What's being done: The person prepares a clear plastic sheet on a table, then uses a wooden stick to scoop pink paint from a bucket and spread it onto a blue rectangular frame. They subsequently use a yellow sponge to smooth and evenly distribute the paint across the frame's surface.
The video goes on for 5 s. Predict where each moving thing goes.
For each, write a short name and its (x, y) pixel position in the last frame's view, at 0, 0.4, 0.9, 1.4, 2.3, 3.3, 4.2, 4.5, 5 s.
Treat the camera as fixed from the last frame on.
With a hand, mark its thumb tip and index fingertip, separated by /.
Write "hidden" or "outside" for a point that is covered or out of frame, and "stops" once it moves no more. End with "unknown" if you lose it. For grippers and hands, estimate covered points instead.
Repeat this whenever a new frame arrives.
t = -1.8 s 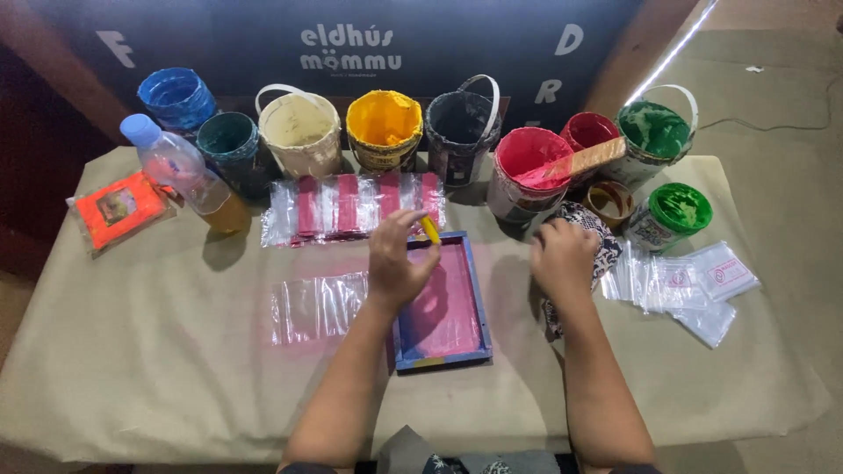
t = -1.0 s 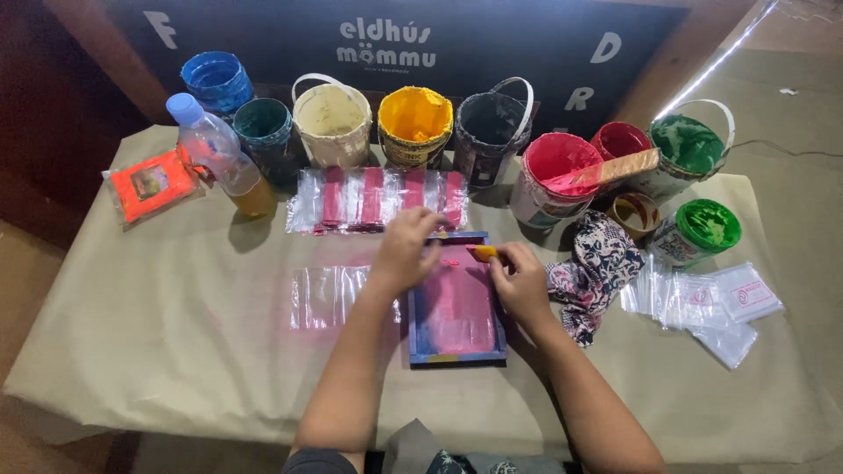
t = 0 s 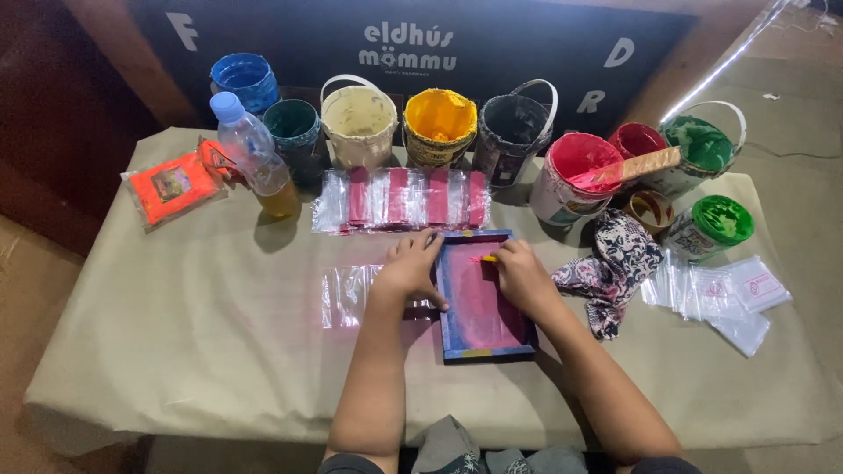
small yellow squeegee: (489, 259) (476, 252) (476, 289) (482, 327) (479, 305) (502, 265) (498, 285) stops
left hand: (449, 313)/(442, 239) (447, 313)/(440, 240) (445, 314)/(439, 239) (447, 314)/(438, 240) (445, 313)/(438, 239) (444, 317)/(442, 238) (424, 269)/(413, 260) (423, 266)/(414, 253) (449, 313)/(439, 234)
right hand: (499, 265)/(492, 260) (484, 254)/(476, 252) (486, 294)/(476, 285) (493, 334)/(484, 322) (488, 311)/(479, 301) (511, 270)/(502, 261) (507, 290)/(497, 278) stops

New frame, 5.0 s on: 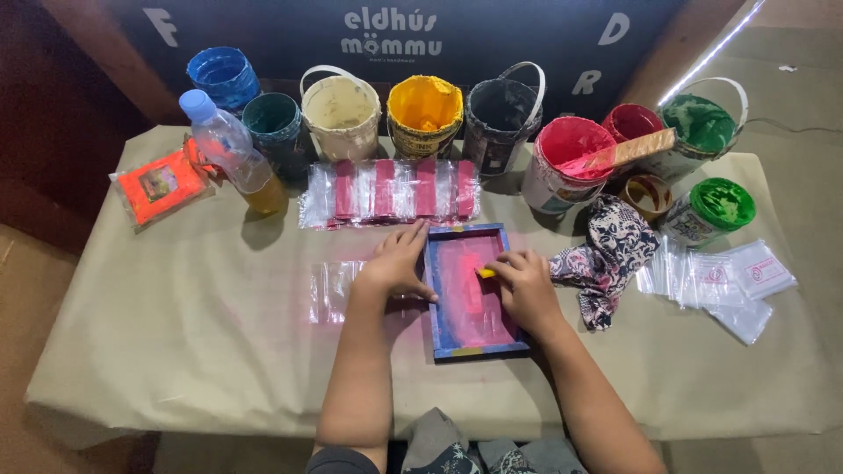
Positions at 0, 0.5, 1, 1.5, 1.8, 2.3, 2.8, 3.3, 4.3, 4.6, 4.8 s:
small yellow squeegee: (486, 273) (484, 252) (480, 281) (482, 315) (474, 263) (452, 272) (463, 324) (464, 241) (480, 325) (485, 257) (478, 240)
left hand: (437, 305)/(427, 225) (435, 303)/(431, 228) (436, 302)/(431, 228) (435, 302)/(430, 229) (433, 303)/(429, 231) (433, 302)/(431, 233) (433, 303)/(430, 234) (433, 305)/(431, 233) (434, 306)/(430, 235) (432, 302)/(425, 249) (430, 300)/(427, 270)
right hand: (498, 275)/(487, 270) (494, 256)/(486, 249) (492, 285)/(480, 277) (496, 322)/(483, 309) (489, 270)/(475, 259) (463, 278)/(451, 267) (481, 330)/(464, 317) (476, 243)/(467, 238) (493, 327)/(480, 321) (494, 263)/(486, 258) (486, 242)/(478, 239)

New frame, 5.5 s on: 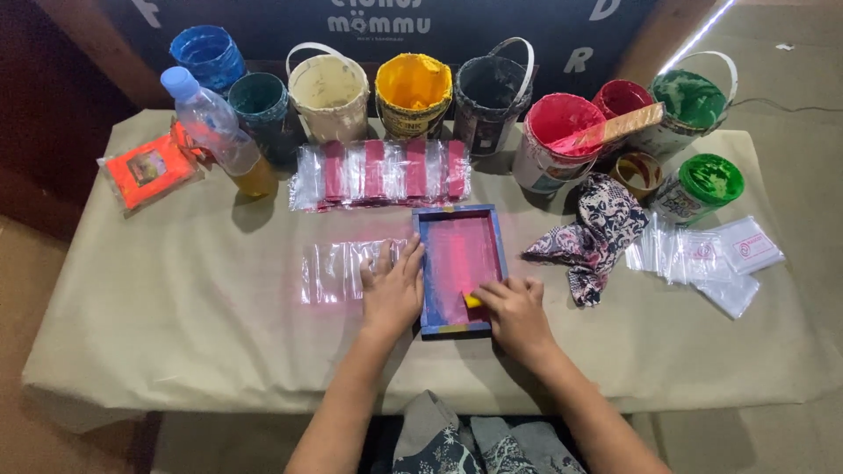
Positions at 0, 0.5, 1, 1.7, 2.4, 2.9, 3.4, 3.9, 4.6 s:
small yellow squeegee: (473, 300) (485, 239) (478, 250) (464, 307) (459, 242) (467, 309) (471, 222) (478, 306) (456, 246)
right hand: (488, 306)/(473, 295) (488, 243)/(488, 238) (492, 250)/(484, 248) (469, 314)/(472, 311) (468, 246)/(465, 242) (477, 314)/(469, 309) (481, 225)/(474, 220) (494, 314)/(479, 299) (469, 252)/(457, 246)

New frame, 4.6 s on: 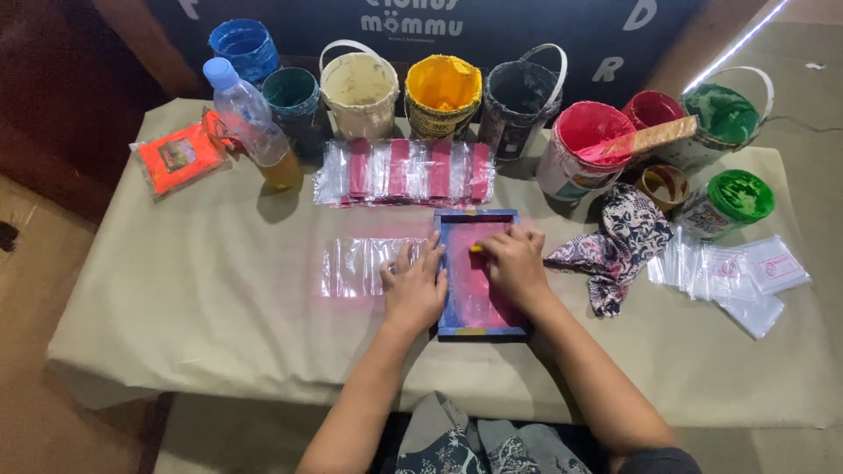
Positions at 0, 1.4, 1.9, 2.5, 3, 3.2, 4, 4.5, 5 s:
small yellow squeegee: (477, 248) (474, 314) (472, 238) (488, 319) (486, 249) (489, 291) (495, 222) (501, 299) (492, 311)
right hand: (489, 253)/(478, 247) (488, 321)/(476, 309) (480, 243)/(472, 235) (497, 322)/(489, 318) (498, 253)/(486, 245) (502, 299)/(487, 288) (504, 224)/(498, 222) (514, 305)/(501, 297) (498, 316)/(496, 314)

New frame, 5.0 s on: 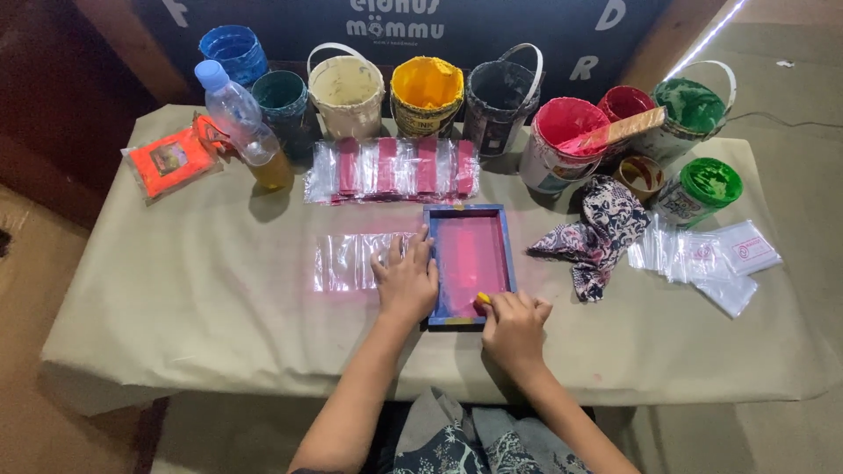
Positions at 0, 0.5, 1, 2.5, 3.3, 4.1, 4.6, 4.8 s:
small yellow squeegee: (482, 300) (452, 298) (465, 248) (487, 294) (473, 285) (462, 223) (467, 300) (471, 316)
right hand: (488, 305)/(486, 303) (454, 305)/(456, 299) (471, 253)/(464, 245) (494, 294)/(489, 292) (484, 287)/(471, 280) (473, 226)/(464, 223) (484, 304)/(468, 297) (481, 320)/(469, 314)

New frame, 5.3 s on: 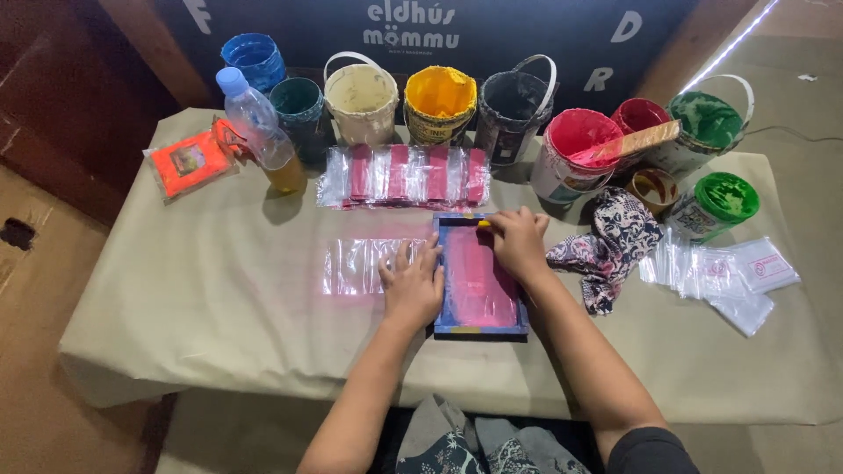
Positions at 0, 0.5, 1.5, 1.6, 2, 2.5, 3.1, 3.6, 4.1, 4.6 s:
small yellow squeegee: (483, 224) (486, 306) (497, 259) (497, 276) (498, 313) (480, 322) (486, 329) stops
left hand: (438, 269)/(439, 252) (440, 269)/(439, 251) (438, 270)/(439, 252) (439, 271)/(440, 251) (439, 270)/(439, 251) (439, 271)/(439, 250) (440, 265)/(434, 248) (429, 274)/(430, 248) (431, 272)/(428, 245) (406, 262)/(386, 237)
right hand: (493, 228)/(486, 224) (498, 311)/(486, 303) (505, 259)/(494, 256) (507, 277)/(496, 273) (509, 318)/(498, 309) (485, 328)/(480, 320) (520, 255)/(519, 246) (518, 261)/(517, 246) (519, 269)/(520, 248) (517, 270)/(519, 250)

